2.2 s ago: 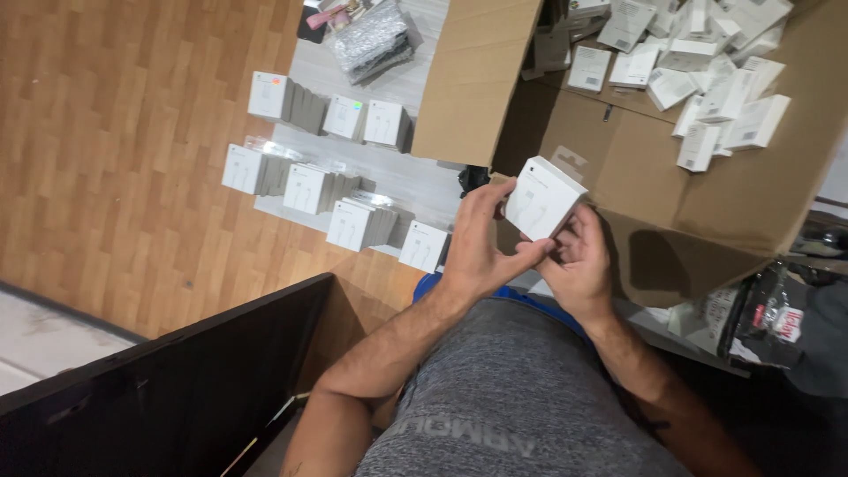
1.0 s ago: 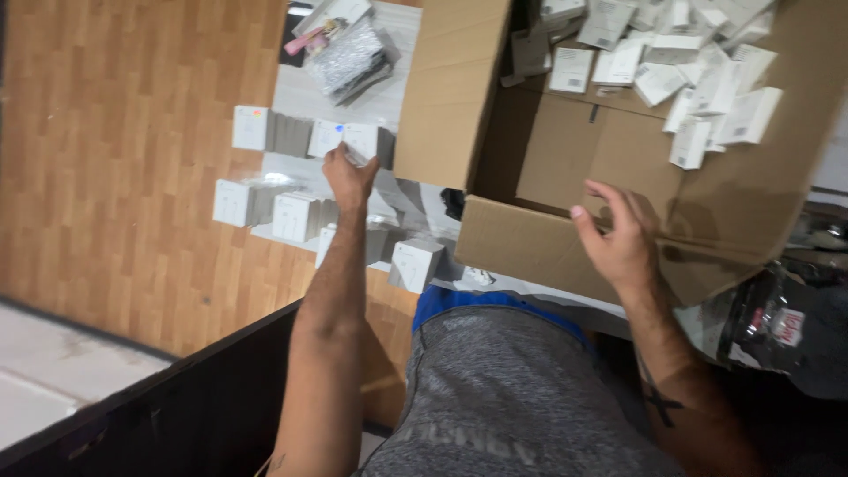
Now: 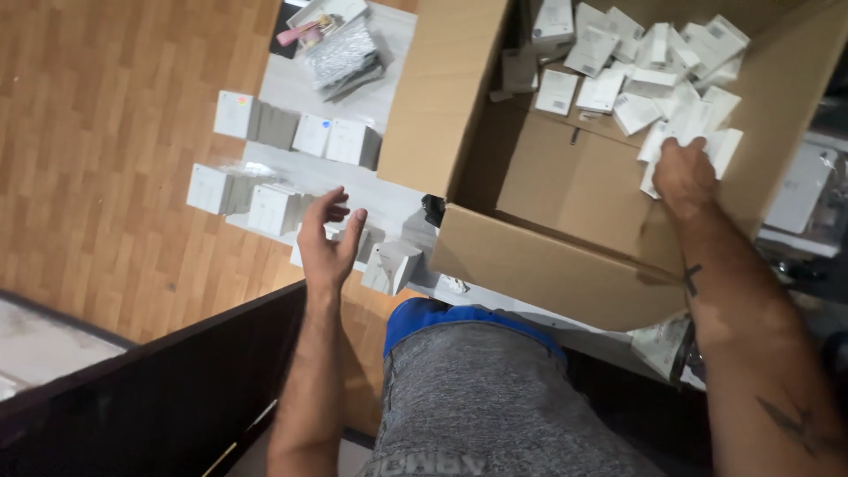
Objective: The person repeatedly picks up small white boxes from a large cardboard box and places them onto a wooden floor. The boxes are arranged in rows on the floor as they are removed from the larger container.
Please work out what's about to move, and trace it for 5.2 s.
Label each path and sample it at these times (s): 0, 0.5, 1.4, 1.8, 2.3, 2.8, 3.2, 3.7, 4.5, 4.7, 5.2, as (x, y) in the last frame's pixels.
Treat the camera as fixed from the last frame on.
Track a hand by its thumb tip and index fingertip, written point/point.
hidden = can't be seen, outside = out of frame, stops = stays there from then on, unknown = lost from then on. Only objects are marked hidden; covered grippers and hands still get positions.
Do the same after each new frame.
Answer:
small white product box: (656, 176) (653, 174) (593, 157) (525, 237) (505, 239) (490, 222) (345, 132) stops
small white product box: (721, 151) (721, 151) (721, 151) (721, 151) (721, 151) (721, 151) (721, 151) (721, 151) (681, 145) (670, 144) (639, 139)
left hand: (361, 212)/(342, 190) (361, 224)/(344, 203) (404, 220)/(405, 207) (508, 271)/(515, 231) (520, 295)/(471, 227) (498, 265)/(456, 208) (371, 153)/(330, 135) (354, 154)/(320, 138) (387, 185)/(358, 162) (383, 206)/(358, 185) (448, 228)/(442, 202)
right hand: (674, 166)/(669, 156) (669, 169)/(666, 161) (623, 154)/(625, 125) (555, 225)/(563, 196) (542, 246)/(515, 232) (512, 237)/(506, 221) (573, 209)/(573, 195) (575, 211)/(578, 199) (693, 170)/(694, 133) (692, 146)/(692, 136) (621, 188)/(655, 120)

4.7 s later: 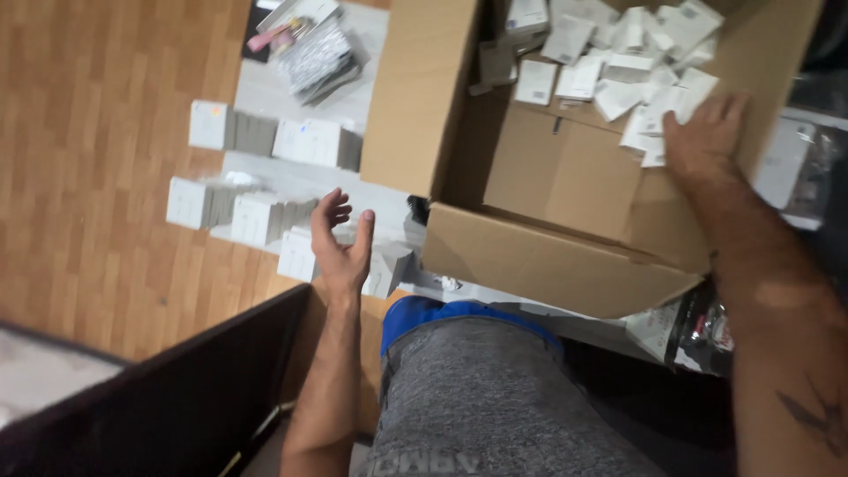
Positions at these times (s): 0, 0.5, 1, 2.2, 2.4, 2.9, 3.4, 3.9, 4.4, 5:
small white product box: (645, 131) (617, 129) (525, 248) (314, 145) (309, 139) (320, 139) stops
small white box with holographic sticker: (662, 110) (662, 110) (662, 110) (662, 110) (662, 110) (662, 110) (662, 110) (661, 106) (636, 105) (492, 247)
left hand: (366, 213)/(338, 193) (431, 231)/(424, 205) (515, 279)/(516, 228) (336, 167)/(290, 143) (322, 161)/(285, 141) (333, 161)/(298, 141) (366, 182)/(330, 162) (409, 246)/(402, 233) (437, 243)/(435, 228) (504, 285)/(470, 220)
right hand: (672, 130)/(671, 120) (602, 178)/(632, 108) (497, 277)/(553, 235) (547, 249)/(550, 230) (573, 253)/(574, 242) (573, 251)/(573, 241) (637, 150)/(647, 138) (653, 125)/(651, 116) (651, 124)/(663, 112) (517, 250)/(496, 219)

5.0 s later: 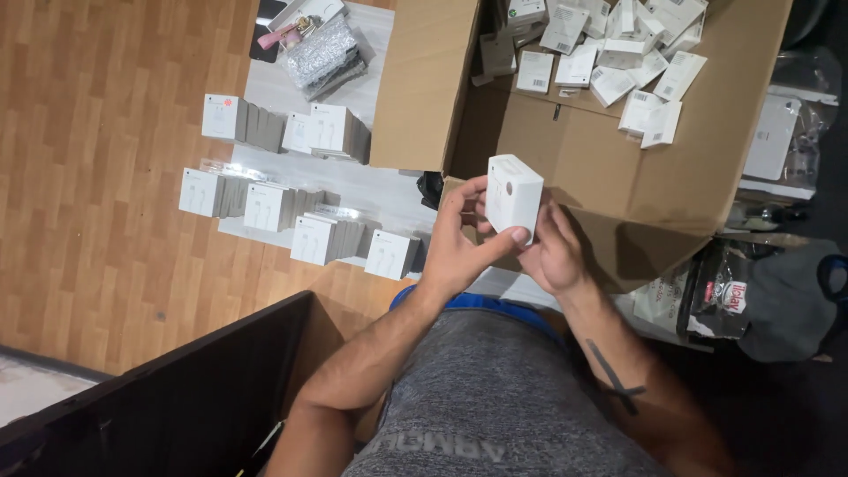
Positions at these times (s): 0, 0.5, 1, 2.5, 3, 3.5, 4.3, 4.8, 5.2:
small white box with holographic sticker: (513, 196) (495, 205) (288, 129) (219, 112) stops
small white product box: (620, 53) (620, 53) (620, 53) (620, 53) (620, 53) (611, 58) (495, 212) (403, 215) (311, 156)
left hand: (525, 234)/(487, 179) (516, 251)/(464, 179) (323, 150)/(266, 123) (289, 117)/(255, 99) (381, 217)/(379, 215) (419, 216)/(420, 216) (487, 261)/(448, 199) (368, 234)/(406, 214) (332, 187)/(295, 160)
right hand: (536, 199)/(514, 172) (530, 202)/(487, 182) (509, 203)/(502, 175) (588, 152)/(590, 138) (634, 70)/(654, 35) (616, 58)/(632, 49) (517, 201)/(519, 188) (506, 207)/(496, 207) (541, 194)/(541, 187)

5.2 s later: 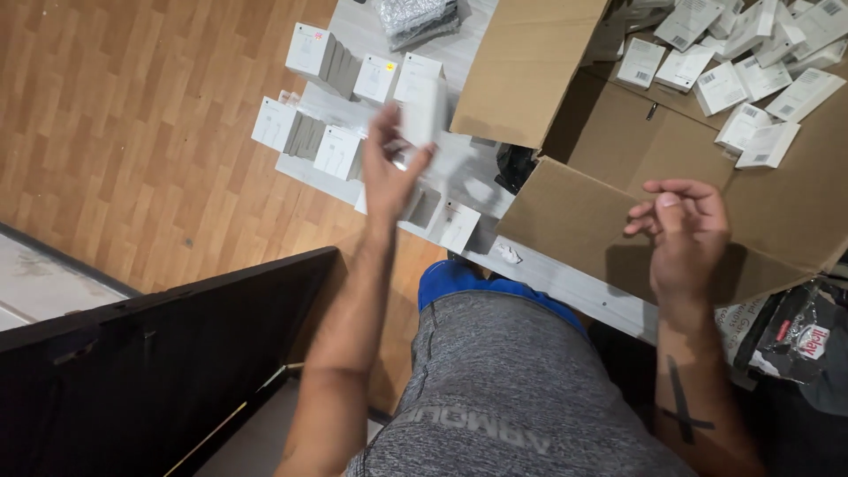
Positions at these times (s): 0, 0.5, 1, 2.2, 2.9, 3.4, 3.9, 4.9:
small white product box: (419, 109) (425, 92) (412, 105) (418, 77) stops
small white box with hang tab: (768, 146) (768, 146) (768, 146) (768, 146) (749, 154) (710, 116) (653, 197) (583, 190)
left hand: (432, 146)/(398, 109) (435, 120)/(393, 85) (422, 133)/(379, 103) (431, 112)/(388, 69) (489, 195)/(473, 175) (565, 190)/(568, 182) (642, 230)/(628, 170) (591, 252)/(549, 167)
right hand: (661, 197)/(663, 189) (670, 210)/(671, 204) (625, 209)/(622, 199) (664, 191)/(661, 181) (750, 158)/(756, 139) (716, 157)/(762, 93) (630, 238)/(685, 179) (595, 216)/(612, 182)

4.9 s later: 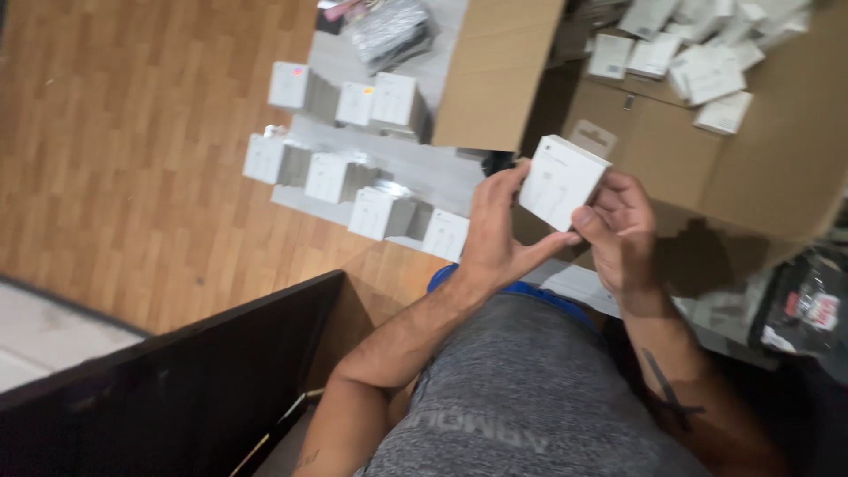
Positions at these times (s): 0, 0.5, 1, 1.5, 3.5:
small white box with hang tab: (562, 183) (503, 179) (381, 176) (503, 248) (558, 281)
left hand: (576, 242)/(524, 165) (508, 223)/(475, 166) (410, 210)/(363, 173) (512, 291)/(479, 231) (571, 319)/(539, 273)
right hand: (578, 207)/(591, 172) (570, 198)/(572, 177) (580, 197)/(584, 180) (535, 252)/(534, 221) outside

